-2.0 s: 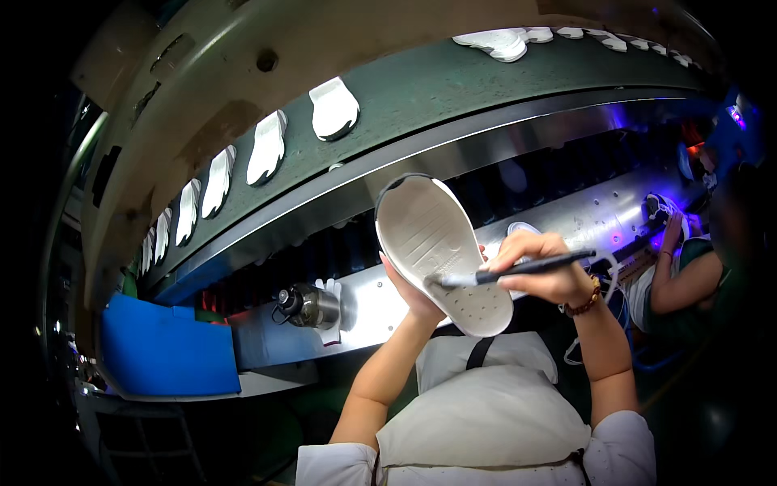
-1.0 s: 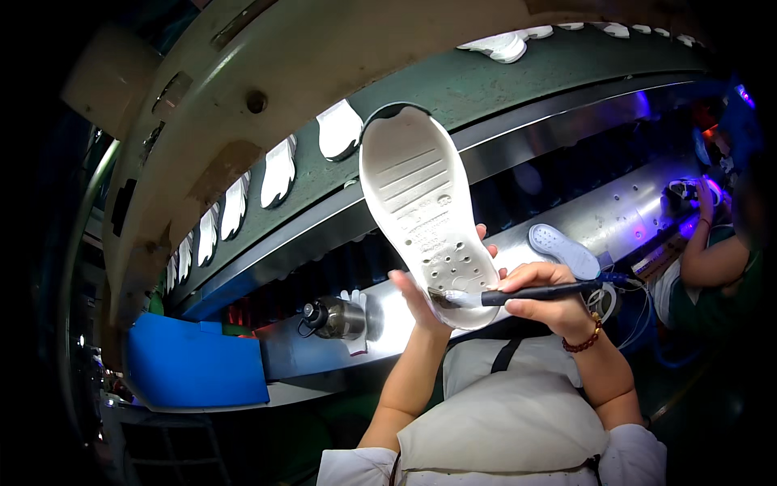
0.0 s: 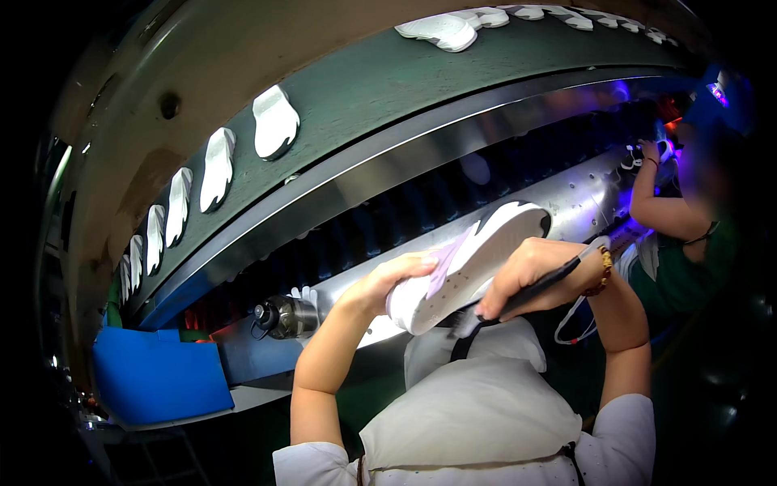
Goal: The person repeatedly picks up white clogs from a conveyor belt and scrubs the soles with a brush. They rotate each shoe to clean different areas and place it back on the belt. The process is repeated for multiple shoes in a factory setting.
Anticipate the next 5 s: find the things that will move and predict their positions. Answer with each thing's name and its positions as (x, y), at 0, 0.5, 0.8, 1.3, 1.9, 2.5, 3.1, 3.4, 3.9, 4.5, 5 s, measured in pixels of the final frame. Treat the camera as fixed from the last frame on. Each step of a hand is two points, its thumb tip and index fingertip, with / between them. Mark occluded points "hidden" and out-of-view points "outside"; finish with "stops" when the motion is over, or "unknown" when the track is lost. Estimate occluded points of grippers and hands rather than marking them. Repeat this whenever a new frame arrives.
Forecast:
black-handled brush: (522, 295) (521, 280) (524, 277) (482, 271) (491, 277) (483, 283) (503, 264) (502, 271) (507, 246) (521, 230) (471, 236)
white shoe sole with black toe: (467, 265) (453, 258) (440, 253) (425, 257) (380, 241) (402, 179) (465, 205) (469, 239) (446, 254) (438, 251) (450, 242)
left hand: (429, 263)/(454, 259) (388, 239)/(417, 251) (376, 245)/(403, 249) (370, 237)/(430, 213) (315, 241)/(377, 195) (351, 236)/(410, 199) (416, 206)/(444, 205) (443, 220)/(455, 233) (433, 235)/(439, 250) (410, 246)/(420, 251) (433, 246)/(446, 244)
right hand: (511, 316)/(495, 311) (517, 296)/(507, 286) (517, 295)/(512, 282) (472, 277)/(468, 263) (484, 295)/(476, 282) (473, 300)/(466, 281) (494, 289)/(480, 279) (498, 292)/(481, 288) (505, 264)/(492, 258) (515, 244)/(504, 236) (452, 233)/(462, 251)

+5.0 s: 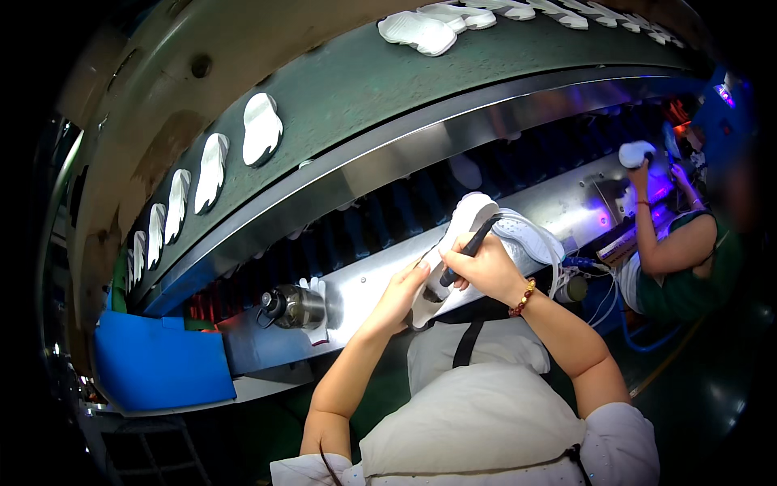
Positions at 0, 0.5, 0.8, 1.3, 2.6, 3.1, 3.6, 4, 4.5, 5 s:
black-handled brush: (464, 256) (482, 219) (450, 298) (561, 235) (607, 243) (595, 237) (587, 198) (541, 223) (500, 251) (515, 245)
white shoe sole with black toe: (449, 258) (429, 270) (407, 274) (355, 142) hidden (316, 118) stops
white shoe sole with black toe: (418, 32) (418, 32) (418, 32) (418, 32) hidden (533, 55) (491, 138) (503, 251) (477, 239) (487, 233)
left hand: (426, 264)/(442, 262) (404, 274)/(423, 269) (380, 281)/(402, 273) (314, 155)/(356, 129) (408, 69)/(416, 49) (489, 75)/(469, 74) (466, 222)/(458, 190) (443, 257)/(488, 233) (427, 251)/(459, 225) (421, 243)/(468, 210)
right hand: (444, 253)/(454, 271) (473, 205)/(471, 221) (448, 288)/(445, 294) (580, 228)/(571, 229) (618, 239)/(613, 239) (594, 238)/(590, 231) (589, 202)/(588, 193) (545, 225)/(538, 215) (490, 257)/(482, 243) (509, 263)/(496, 254)

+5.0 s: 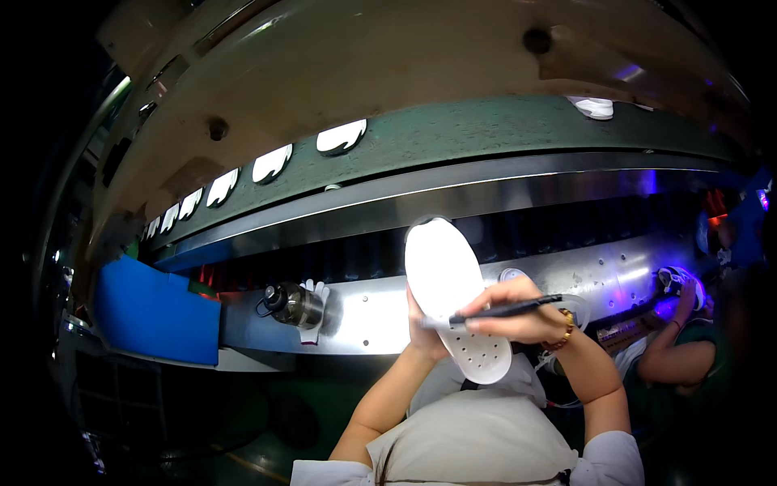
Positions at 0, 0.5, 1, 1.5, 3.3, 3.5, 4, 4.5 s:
black-handled brush: (488, 312) (503, 299) (510, 304) (511, 334) (532, 333) (505, 280) (503, 281) (511, 308)
white shoe sole with black toe: (454, 298) (429, 270) (405, 253) (403, 238) (423, 257) (433, 274) (424, 267) (393, 238)
left hand: (406, 279)/(459, 262) (367, 272)/(428, 236) (345, 261)/(416, 218) (368, 273)/(430, 235) (363, 237)/(412, 234) (382, 250)/(436, 228) (367, 249)/(428, 223) (327, 236)/(398, 196)
right hand: (476, 328)/(468, 315) (492, 314)/(484, 301) (506, 315)/(503, 300) (499, 352)/(493, 336) (528, 343)/(526, 328) (493, 291)/(490, 275) (486, 306)/(482, 295) (499, 319)/(497, 305)

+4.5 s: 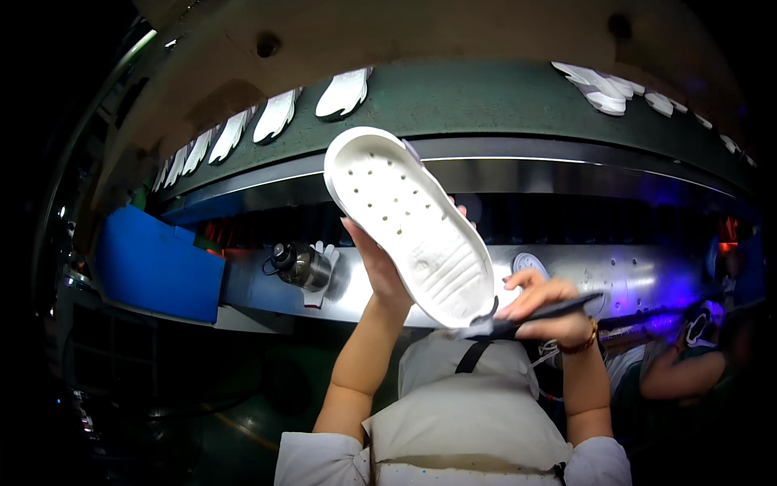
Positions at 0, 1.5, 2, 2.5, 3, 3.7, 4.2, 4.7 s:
black-handled brush: (524, 317) (551, 302) (568, 305) (548, 288) (540, 300) (614, 273) (618, 281) (622, 243)
white shoe sole with black toe: (410, 231) (516, 269) (510, 284) (527, 270) (525, 268) (448, 94) stops
white shoe sole with black toe: (595, 94) (595, 94) (595, 94) (595, 94) (595, 94) (596, 113) (596, 127) (527, 180)
left hand: (340, 220)/(420, 183) (490, 239)/(504, 263) (490, 255)/(492, 274) (489, 251)/(511, 260) (492, 253)/(515, 259) (521, 98)/(528, 106) (583, 126)/(575, 112) (497, 228)/(512, 195)
right hand: (511, 325)/(511, 313) (536, 327)/(525, 315) (558, 316)/(548, 306) (552, 294)/(547, 281) (532, 298)/(536, 290) (627, 277)/(617, 266) (618, 283)/(620, 273) (623, 250)/(621, 237)

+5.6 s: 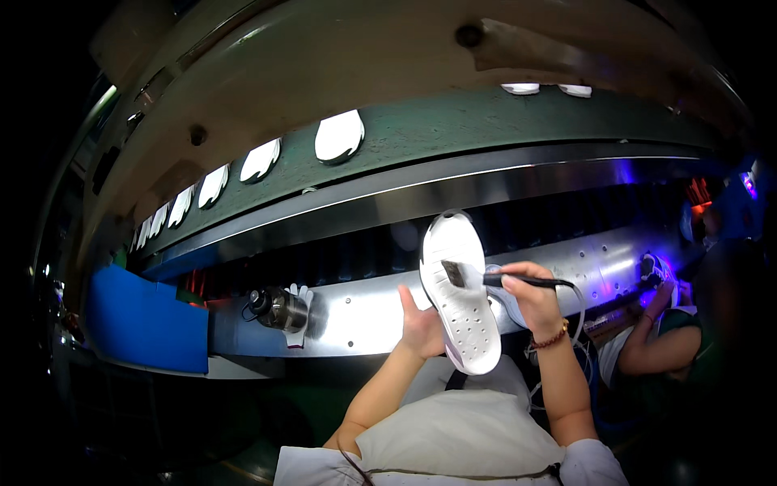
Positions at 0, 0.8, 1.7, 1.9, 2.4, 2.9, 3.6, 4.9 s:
black-handled brush: (504, 279) (498, 309) (504, 333) (502, 334) (504, 319) (497, 319) (513, 350) (489, 354)
white shoe sole with black toe: (459, 292) (440, 298) (421, 278) (410, 273) (411, 248) (414, 235) (490, 297) (444, 280)
left hand: (397, 289)/(469, 278) (392, 282)/(449, 272) (363, 274)/(435, 245) (345, 275)/(416, 234) (352, 261)/(425, 220) (370, 268)/(431, 229) (454, 300)/(480, 284) (384, 251)/(448, 236)
right hand: (506, 282)/(501, 269) (484, 318)/(480, 307) (488, 340)/(482, 328) (495, 339)/(491, 328) (498, 331)/(495, 314) (489, 343)/(483, 328) (511, 358)/(500, 351) (484, 345)/(483, 339)

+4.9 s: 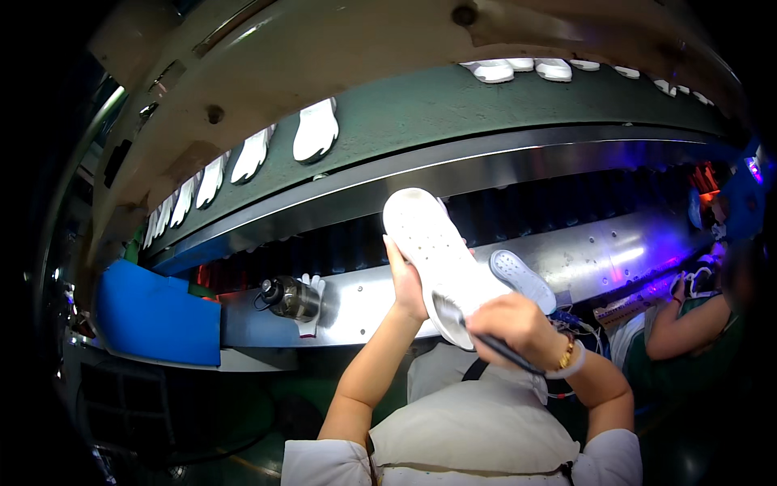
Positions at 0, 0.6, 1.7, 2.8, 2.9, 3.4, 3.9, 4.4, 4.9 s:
black-handled brush: (488, 339) (511, 296) (483, 312) (530, 314) (528, 298) (546, 300) (501, 295) (509, 263) (558, 289)
white shoe sole with black toe: (443, 265) (419, 258) (414, 206) (485, 279) (485, 278) (464, 280) (477, 266) (465, 284) (459, 244)
left hand: (384, 237)/(447, 221) (350, 241)/(414, 208) (364, 256)/(424, 218) (463, 269)/(471, 280) (463, 272)/(470, 281) (436, 272)/(445, 277) (437, 262)/(463, 264) (439, 278)/(466, 278) (414, 242)/(443, 239)
right hand: (483, 330)/(481, 324) (500, 322)/(496, 306) (476, 323)/(467, 306) (522, 323)/(508, 315) (524, 312)/(512, 306) (537, 307)/(526, 300) (495, 304)/(486, 297) (501, 265)/(501, 256) (570, 294)/(562, 283)

